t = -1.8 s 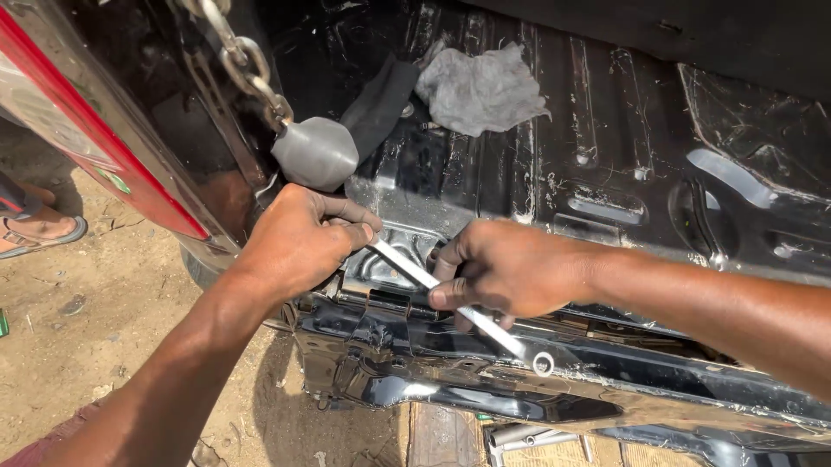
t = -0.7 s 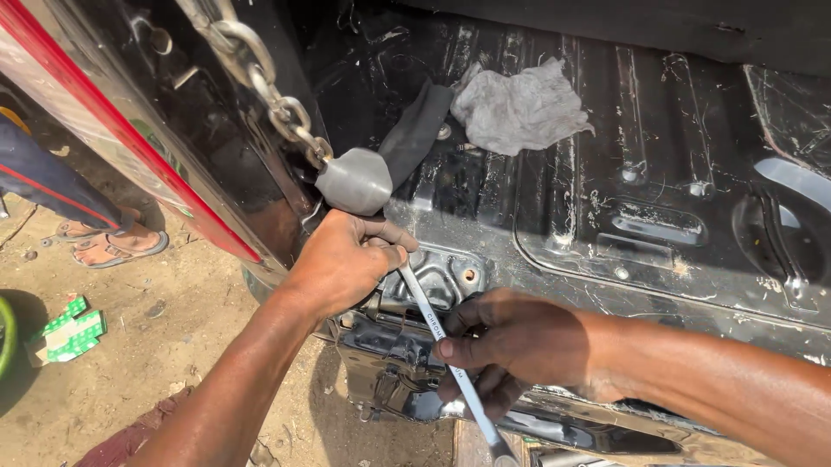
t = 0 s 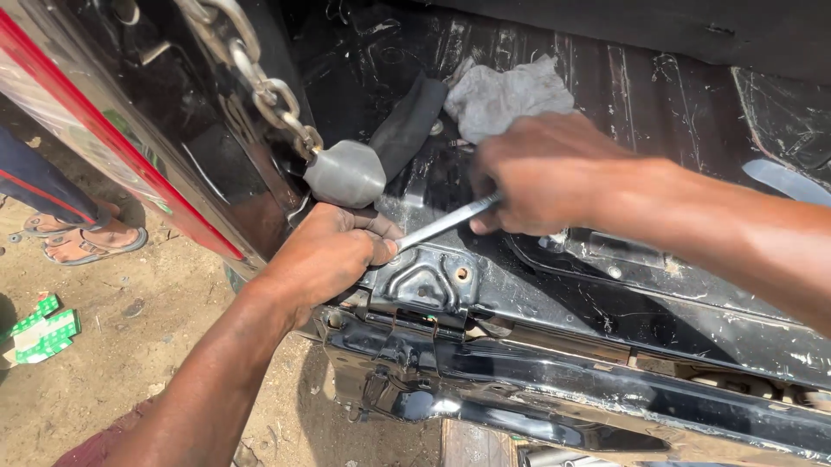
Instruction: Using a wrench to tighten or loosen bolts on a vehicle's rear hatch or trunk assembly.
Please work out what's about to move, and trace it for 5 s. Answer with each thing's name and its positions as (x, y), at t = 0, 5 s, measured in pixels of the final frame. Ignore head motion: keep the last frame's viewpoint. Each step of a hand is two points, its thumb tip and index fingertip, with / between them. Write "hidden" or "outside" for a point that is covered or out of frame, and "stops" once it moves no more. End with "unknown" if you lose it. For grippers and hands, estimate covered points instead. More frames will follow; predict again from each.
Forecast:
left hand: (388, 245)/(401, 246) (370, 265)/(366, 260)

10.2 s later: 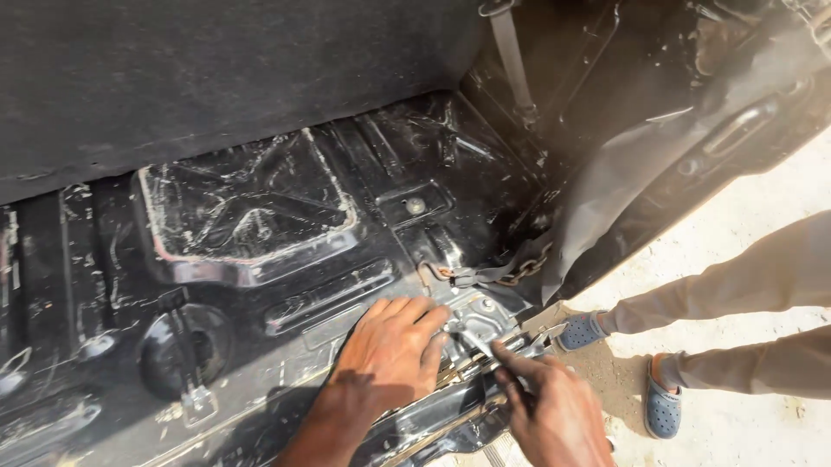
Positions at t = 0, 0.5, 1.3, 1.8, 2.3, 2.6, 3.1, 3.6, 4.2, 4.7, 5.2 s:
silver ring wrench: (506, 368) (489, 355) (520, 320) (514, 304) (499, 391) (457, 404) (506, 303) (454, 394) (502, 329) (430, 439) (496, 326)
left hand: (432, 338)/(435, 316) (431, 348)/(426, 324) (446, 361)/(436, 338) (433, 344)/(437, 317) (430, 346)/(439, 312) (427, 347)/(438, 315) (422, 347)/(432, 312) (419, 339)/(438, 315) (417, 361)/(430, 328) (407, 371)/(429, 343) (412, 370)/(429, 339)
right hand: (501, 374)/(498, 340) (491, 362)/(498, 344) (633, 269)/(632, 274) (568, 279)/(558, 277) (581, 458)/(581, 431) (587, 458)/(576, 429) (511, 297)/(534, 296) (503, 404)/(505, 421) (557, 335)/(546, 344) (431, 453)/outside (536, 322)/(537, 331)

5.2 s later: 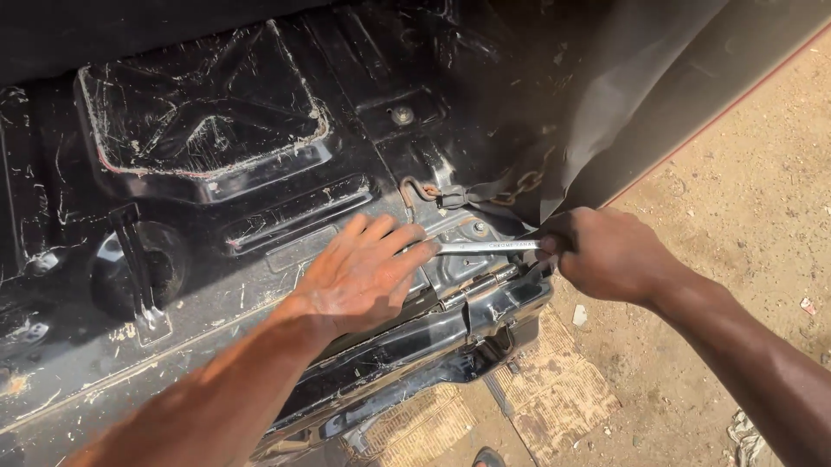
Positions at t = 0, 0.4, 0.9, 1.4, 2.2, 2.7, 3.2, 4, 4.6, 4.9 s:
silver ring wrench: (509, 245) (473, 337) (508, 274) (453, 345) (516, 281) (431, 345) (510, 294) (404, 338) (496, 304) (519, 263)
left hand: (406, 274)/(430, 244) (393, 266)/(434, 249) (386, 268)/(429, 249) (393, 261)/(432, 252) (398, 256)/(437, 242) (400, 258)/(431, 254) (390, 254)/(436, 236) (391, 266)/(435, 250) (388, 257)/(429, 252) (385, 259)/(432, 244)
right hand: (556, 251)/(555, 262) (485, 357)/(472, 381) (539, 300)/(547, 310) (460, 369)/(451, 390) (535, 291)/(546, 326) (429, 353)/(419, 377) (546, 307)/(544, 339) (398, 352)/(376, 367) (508, 317)/(520, 353) (540, 266)/(556, 304)

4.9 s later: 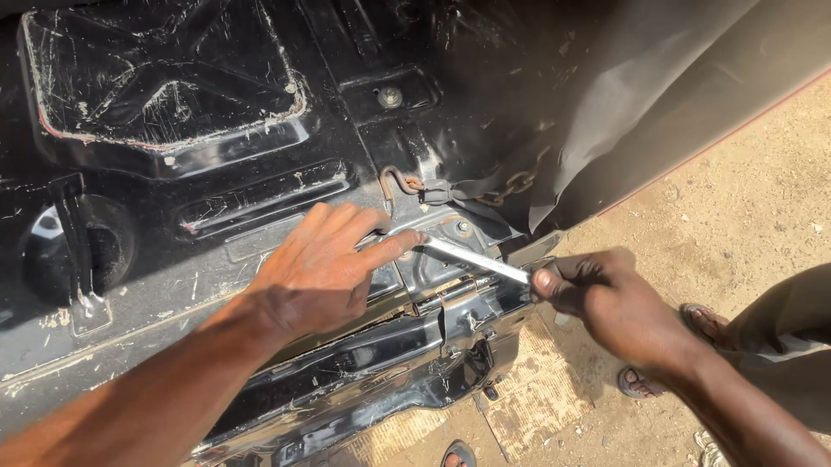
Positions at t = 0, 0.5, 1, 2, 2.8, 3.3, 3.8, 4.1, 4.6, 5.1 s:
silver ring wrench: (504, 270) (467, 320) (464, 322) (417, 347) (431, 342) (498, 267) (368, 347) (483, 312) (422, 342) (487, 288)
left hand: (362, 257)/(413, 243) (359, 273)/(414, 248) (362, 279)/(414, 240) (352, 275)/(411, 252) (345, 272)/(405, 250) (348, 271)/(412, 253) (356, 281)/(411, 257) (354, 269)/(407, 256) (354, 277)/(411, 253) (357, 266)/(409, 253)
right hand: (525, 273)/(539, 313) (484, 337)/(486, 360) (490, 339)/(482, 364) (430, 378)/(409, 393) (457, 367)/(440, 394) (537, 271)/(555, 298) (354, 371)/(348, 377) (487, 337)/(490, 358) (435, 365)/(417, 377) (510, 300)/(521, 329)

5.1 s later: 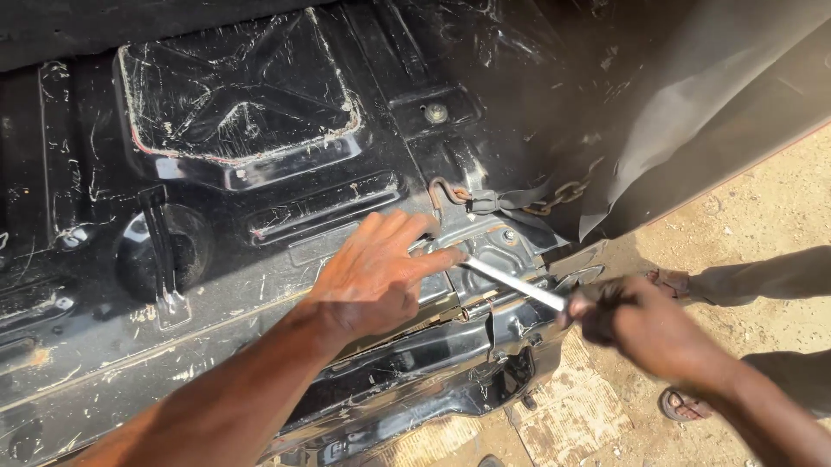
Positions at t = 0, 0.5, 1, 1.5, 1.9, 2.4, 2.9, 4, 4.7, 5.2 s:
silver ring wrench: (535, 293) (466, 353) (531, 300) (473, 348) (536, 281) (487, 352) (513, 316) (544, 275) (531, 292) (518, 305)
left hand: (408, 272)/(458, 259) (410, 279)/(464, 259) (405, 274)/(460, 257) (407, 276)/(460, 259) (405, 271)/(459, 256) (401, 279)/(458, 256) (415, 285)/(455, 266) (430, 284)/(455, 258) (426, 272)/(449, 256) (419, 266)/(448, 247)
right hand: (558, 305)/(569, 335) (472, 370)/(452, 390) (544, 318)/(550, 341) (494, 375)/(478, 393) (560, 290)/(578, 321) (503, 364)/(486, 401) (540, 330)/(529, 368) (579, 267)/(581, 295) (561, 297)/(548, 314) (562, 312)/(544, 344)

